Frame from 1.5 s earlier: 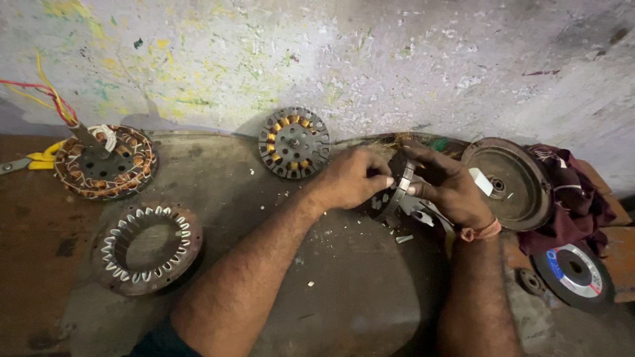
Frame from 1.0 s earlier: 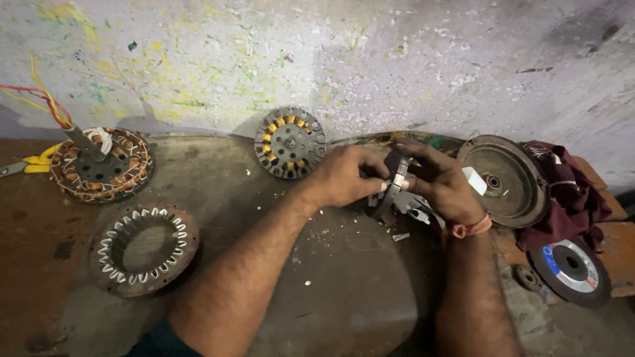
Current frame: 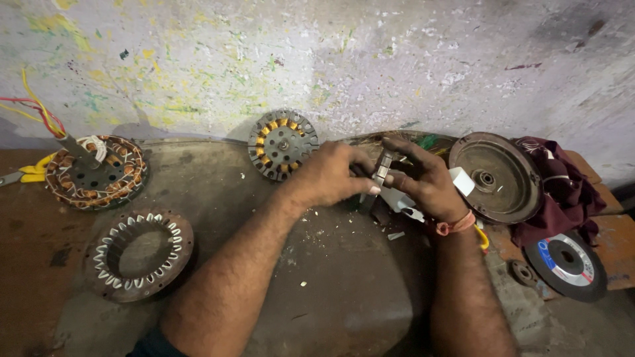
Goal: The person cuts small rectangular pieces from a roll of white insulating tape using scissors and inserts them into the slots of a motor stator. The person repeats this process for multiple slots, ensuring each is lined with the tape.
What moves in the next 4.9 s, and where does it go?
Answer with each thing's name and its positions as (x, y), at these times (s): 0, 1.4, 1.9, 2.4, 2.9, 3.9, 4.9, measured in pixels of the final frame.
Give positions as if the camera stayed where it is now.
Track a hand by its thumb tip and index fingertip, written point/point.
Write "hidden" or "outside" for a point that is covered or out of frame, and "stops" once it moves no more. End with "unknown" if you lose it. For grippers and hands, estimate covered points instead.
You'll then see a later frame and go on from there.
bare grey stator with shaft: (376, 180) (373, 181) (360, 187) (363, 185) (364, 175) (375, 207) (375, 207)
curled white insulating tape strip: (460, 181) (460, 181) (460, 181) (460, 181) (460, 181) (494, 185) (406, 168)
large yellow-handled scissors: (480, 236) (480, 236) (480, 236) (480, 236) (480, 236) (480, 236) (454, 209)
left hand: (378, 194)/(371, 179) (364, 191)/(367, 164) (366, 166)/(348, 150) (365, 162)/(362, 139) (373, 157)/(361, 136) (409, 179)/(387, 185) (404, 169)/(410, 156)
right hand: (388, 181)/(386, 142) (386, 184)/(378, 142) (387, 181)/(370, 147) (397, 160)/(394, 151) (454, 203)/(460, 200) (481, 167)/(492, 156) (459, 236)/(463, 210)

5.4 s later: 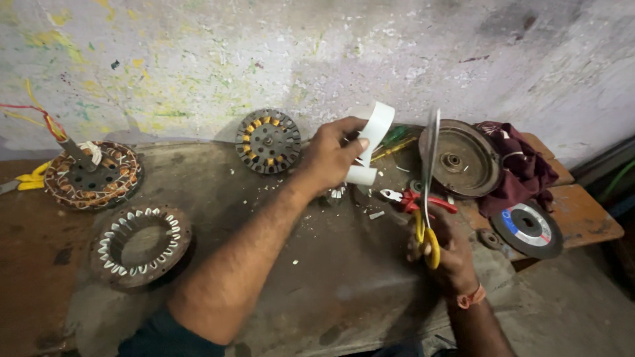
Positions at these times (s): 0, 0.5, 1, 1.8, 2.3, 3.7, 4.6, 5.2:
curled white insulating tape strip: (371, 137) (385, 130) (375, 135) (382, 147) (384, 148) (384, 150) stops
large yellow-handled scissors: (427, 203) (400, 208) (388, 215) (386, 207) stops
left hand: (366, 142)/(370, 125) (368, 113)/(367, 98) (349, 117)/(347, 103) (367, 133)/(364, 124) (368, 134)/(365, 125) stops
right hand: (423, 248)/(418, 203) (415, 258)/(400, 221) (405, 269)/(386, 223) (394, 260)/(383, 218) stops

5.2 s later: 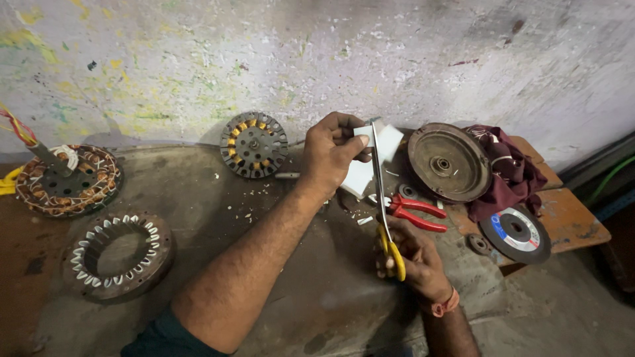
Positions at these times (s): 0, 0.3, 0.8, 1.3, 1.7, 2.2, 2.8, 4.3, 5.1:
curled white insulating tape strip: (375, 156) (390, 159) stops
large yellow-handled scissors: (383, 208) (398, 205) (396, 205) (435, 181) (443, 169) (443, 182) stops
small rectangular white tape piece: (363, 135) (342, 117) (313, 151) (314, 150) (333, 157) (369, 247) (365, 244) (363, 245) (367, 243)
left hand: (366, 138)/(363, 129) (337, 120)/(338, 110) (310, 148)/(310, 142) (310, 150)/(312, 145) (325, 159)/(331, 142) (364, 246)/(370, 233) (361, 238)/(365, 208) (354, 241)/(363, 221) (350, 249)/(364, 235)
right hand: (387, 261)/(382, 221) (397, 247)/(393, 215) (396, 243)/(396, 212) (434, 211)/(438, 200) (452, 187)/(457, 180) (384, 239)/(387, 229) (370, 245)/(367, 228) (375, 249)/(362, 238) (397, 252)/(377, 234)

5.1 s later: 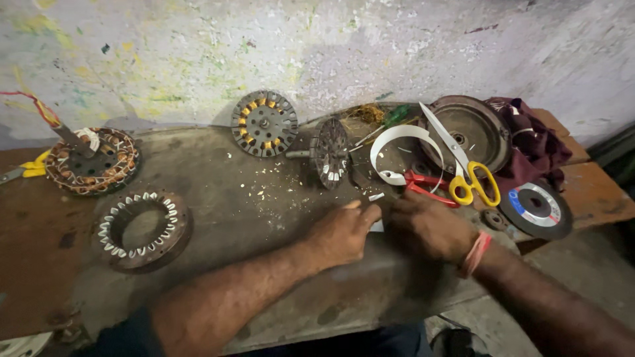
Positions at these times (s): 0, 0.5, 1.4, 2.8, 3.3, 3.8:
large yellow-handled scissors: (461, 161) (450, 156) (441, 232) (454, 234) stops
small rectangular white tape piece: (377, 226) (378, 220) (365, 214) hidden hidden hidden
left hand: (359, 232)/(373, 218) (374, 226)/(368, 199) (361, 210)/(358, 203) (366, 226)/(366, 200) (366, 228)/(368, 211) (364, 222)/(368, 202)
right hand: (408, 236)/(387, 217) (431, 133)/(439, 120) (396, 220)/(399, 194) (380, 216)/(390, 205) (383, 214)/(390, 203) (378, 217)/(388, 203)

